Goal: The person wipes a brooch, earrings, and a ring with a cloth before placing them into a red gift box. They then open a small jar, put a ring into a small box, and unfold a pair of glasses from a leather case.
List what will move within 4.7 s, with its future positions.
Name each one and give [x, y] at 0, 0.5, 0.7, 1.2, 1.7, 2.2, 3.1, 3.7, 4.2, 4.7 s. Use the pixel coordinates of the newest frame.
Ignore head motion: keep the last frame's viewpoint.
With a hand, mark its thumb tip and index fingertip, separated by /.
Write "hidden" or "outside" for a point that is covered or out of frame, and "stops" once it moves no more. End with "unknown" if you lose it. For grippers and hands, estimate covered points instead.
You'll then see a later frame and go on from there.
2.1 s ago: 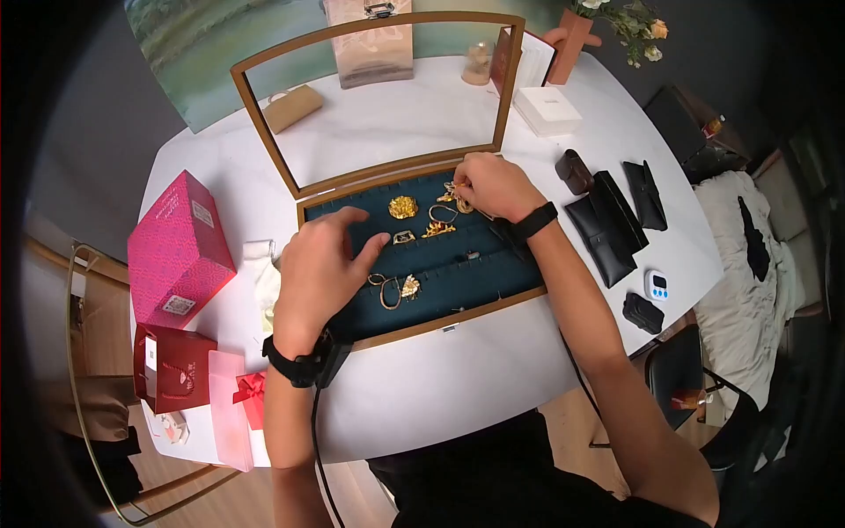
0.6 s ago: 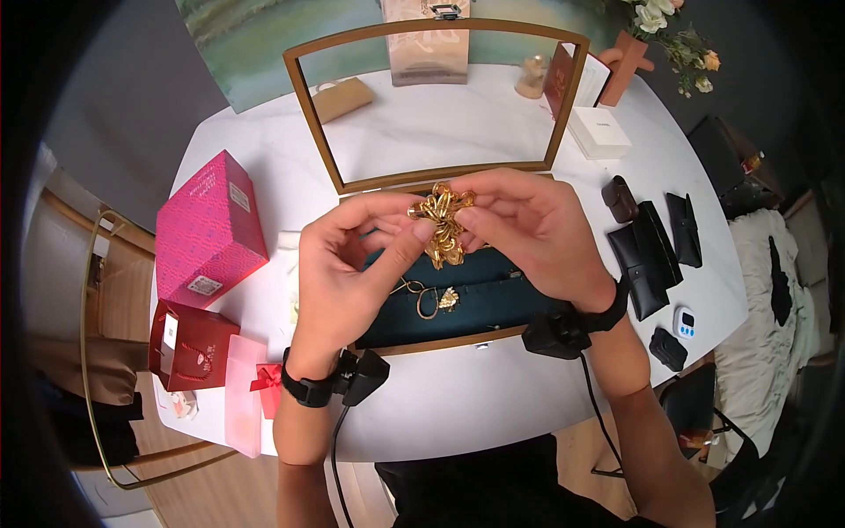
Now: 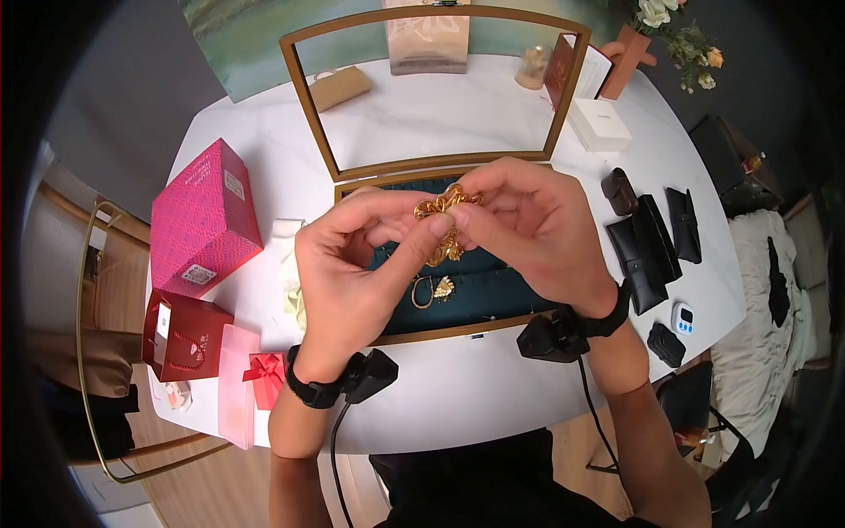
ornate gold brooch: [448, 219] [438, 216] [439, 223] [445, 213] [520, 186] [514, 193] [501, 211] stops
gold hoop earring: [422, 292] [422, 292] [422, 292] [422, 292] [422, 292] [422, 292] [424, 281] [430, 235] [430, 269] [429, 251]
left hand: [443, 231]/[433, 200] [430, 222]/[421, 193] [428, 223]/[424, 198] [438, 217]/[421, 186] [376, 206]/[366, 194] [383, 210]/[366, 212] [411, 234]/[399, 224] [437, 253]/[437, 202] [429, 294]/[430, 226] [441, 269]/[441, 216]
right hand: [460, 216]/[453, 200] [452, 222]/[443, 195] [451, 226]/[442, 192] [465, 201]/[460, 184] [532, 181]/[535, 182] [489, 209]/[503, 202] [439, 266]/[447, 264] [466, 225]/[454, 227] [496, 250]/[478, 239] [490, 247]/[476, 234]

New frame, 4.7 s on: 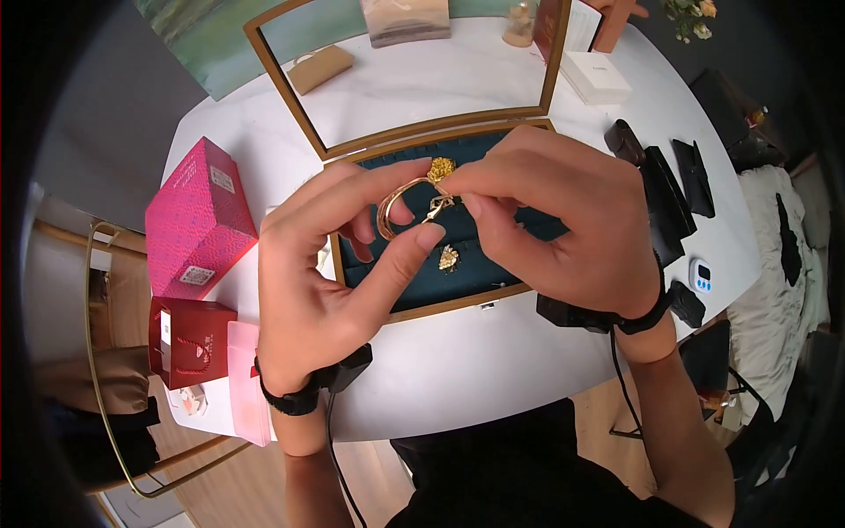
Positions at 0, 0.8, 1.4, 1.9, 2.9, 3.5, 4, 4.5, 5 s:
gold hoop earring: [412, 211] [420, 218] [420, 231] [414, 237] [438, 230] [431, 231] [424, 224] [425, 226] [440, 243]
left hand: [432, 233]/[425, 171] [444, 265]/[412, 178] [448, 272]/[419, 184] [433, 264]/[422, 189] [413, 241]/[417, 206] [407, 226]/[414, 196] [406, 227]/[391, 196] [412, 242]/[404, 214] [426, 267]/[418, 239]
right hand: [486, 202]/[466, 187] [471, 226]/[477, 195] [474, 235]/[479, 211] [463, 262]/[467, 240] [482, 215]/[483, 209] [463, 217]/[472, 210] [451, 219]/[451, 203] [454, 241]/[451, 221] [462, 240]/[446, 228]

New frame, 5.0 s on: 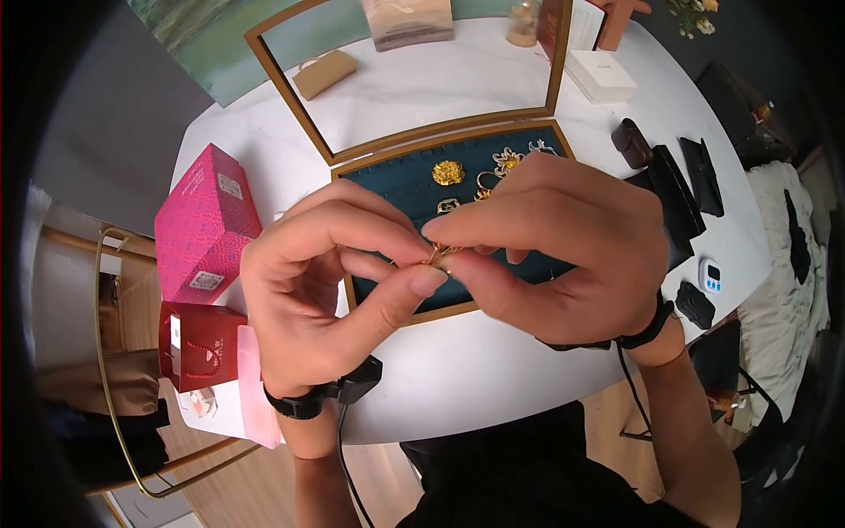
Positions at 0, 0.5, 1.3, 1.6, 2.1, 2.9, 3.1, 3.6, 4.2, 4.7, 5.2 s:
gold hoop earring: [437, 253] [445, 253] [435, 224] [438, 225] [439, 230] [414, 238] [426, 232] [414, 246] [412, 233] [396, 223] [409, 198]
left hand: [428, 275]/[420, 248] [437, 277]/[436, 254] [411, 229]/[406, 209] [425, 235]/[417, 203] [419, 234]/[414, 205] [411, 212]/[411, 191] [411, 212]/[410, 196] [394, 209]/[398, 194] [395, 201]/[397, 189] [378, 189]/[381, 173] [392, 186]/[377, 151]
right hand: [464, 248]/[446, 237] [463, 231]/[451, 223] [462, 215]/[455, 200] [464, 220]/[467, 213] [451, 220]/[459, 212] [448, 246]/[440, 199] [440, 261]/[437, 193] [435, 251]/[444, 189] [429, 242]/[454, 201] [423, 248]/[451, 218] [423, 240]/[436, 207]

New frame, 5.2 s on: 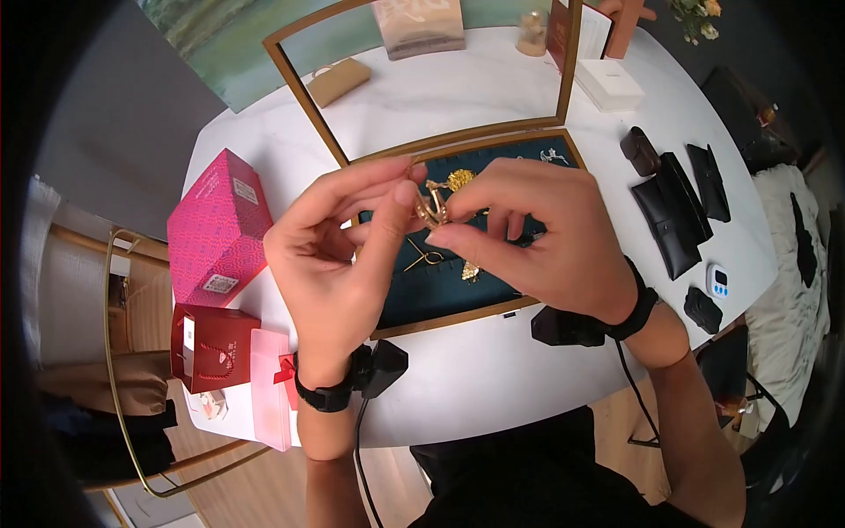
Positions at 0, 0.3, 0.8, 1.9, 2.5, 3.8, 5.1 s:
gold hoop earring: [432, 206] [446, 201] [443, 198] [434, 212] [434, 205] [444, 219] [461, 232]
left hand: [416, 194]/[401, 160] [454, 231]/[439, 164] [432, 226]/[408, 153] [436, 247]/[423, 178] [442, 241]/[421, 173] [455, 240]/[441, 199] [431, 225]/[460, 229]
right hand: [445, 246]/[457, 215] [455, 243]/[459, 216] [453, 235]/[465, 174] [461, 250]/[448, 174] [476, 223]/[456, 177] [465, 224]/[460, 219] [476, 207]/[470, 198]

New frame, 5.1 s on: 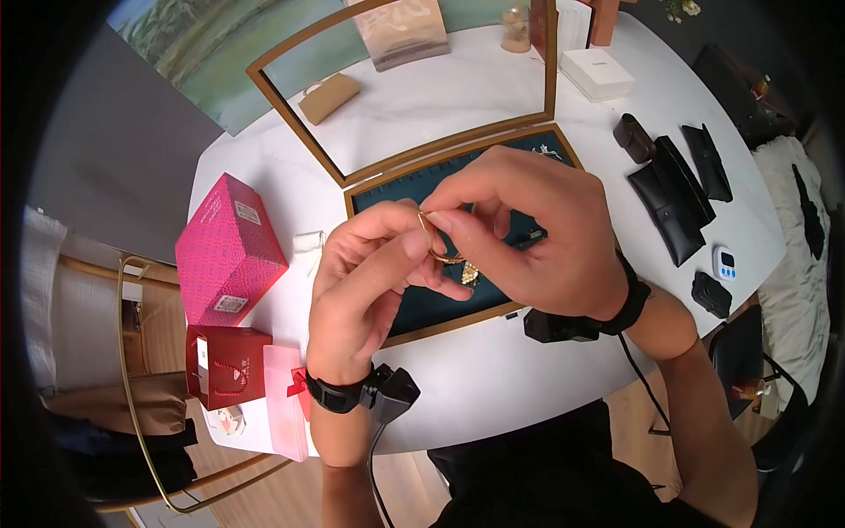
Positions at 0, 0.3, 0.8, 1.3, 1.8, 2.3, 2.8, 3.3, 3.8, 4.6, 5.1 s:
gold hoop earring: [440, 242] [444, 248] [440, 248] [436, 243] [435, 216] [440, 215] [439, 216] [441, 219] [433, 207] [418, 246] [429, 234]
left hand: [410, 237]/[439, 238] [413, 243]/[436, 248] [410, 242]/[431, 251] [402, 235]/[425, 241] [415, 234]/[413, 208] [424, 233]/[421, 203] [432, 235]/[404, 183] [425, 238]/[401, 207] [414, 209]/[407, 176] [417, 217]/[416, 206] [425, 218]/[408, 202]
right hand: [452, 216]/[444, 208] [458, 221]/[447, 217] [446, 223]/[441, 215] [449, 217]/[438, 206] [456, 200]/[450, 182] [457, 193]/[451, 182] [459, 196]/[452, 183] [456, 200]/[450, 189] [450, 204]/[448, 192] [438, 215]/[442, 204] [446, 197]/[451, 193]

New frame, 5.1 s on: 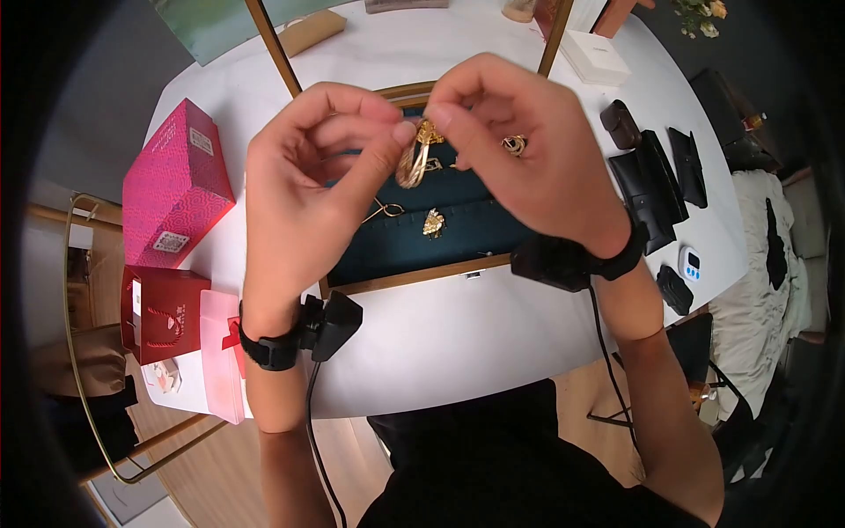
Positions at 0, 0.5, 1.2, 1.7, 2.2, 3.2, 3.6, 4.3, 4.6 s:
gold hoop earring: [413, 156] [474, 167] [454, 186] stops
silver ear cuff earring: [528, 116] [528, 116] [528, 116] [525, 113] [381, 82] [393, 97] [383, 81] [370, 94] [374, 103]
left hand: [409, 140]/[392, 120] [337, 109]/[318, 55] [346, 118]/[324, 64] [381, 129]/[365, 86] [387, 114]/[400, 103] [389, 137]/[390, 113] [392, 137]/[390, 117] [349, 132]/[351, 80] [363, 140]/[364, 86]
right hand: [440, 118]/[444, 117] [479, 141]/[493, 138] [547, 134]/[543, 119] [540, 116]/[542, 112] [433, 96]/[423, 83] [420, 101]/[413, 66] [396, 89]/[384, 45] [399, 114]/[382, 90] [405, 114]/[391, 100]

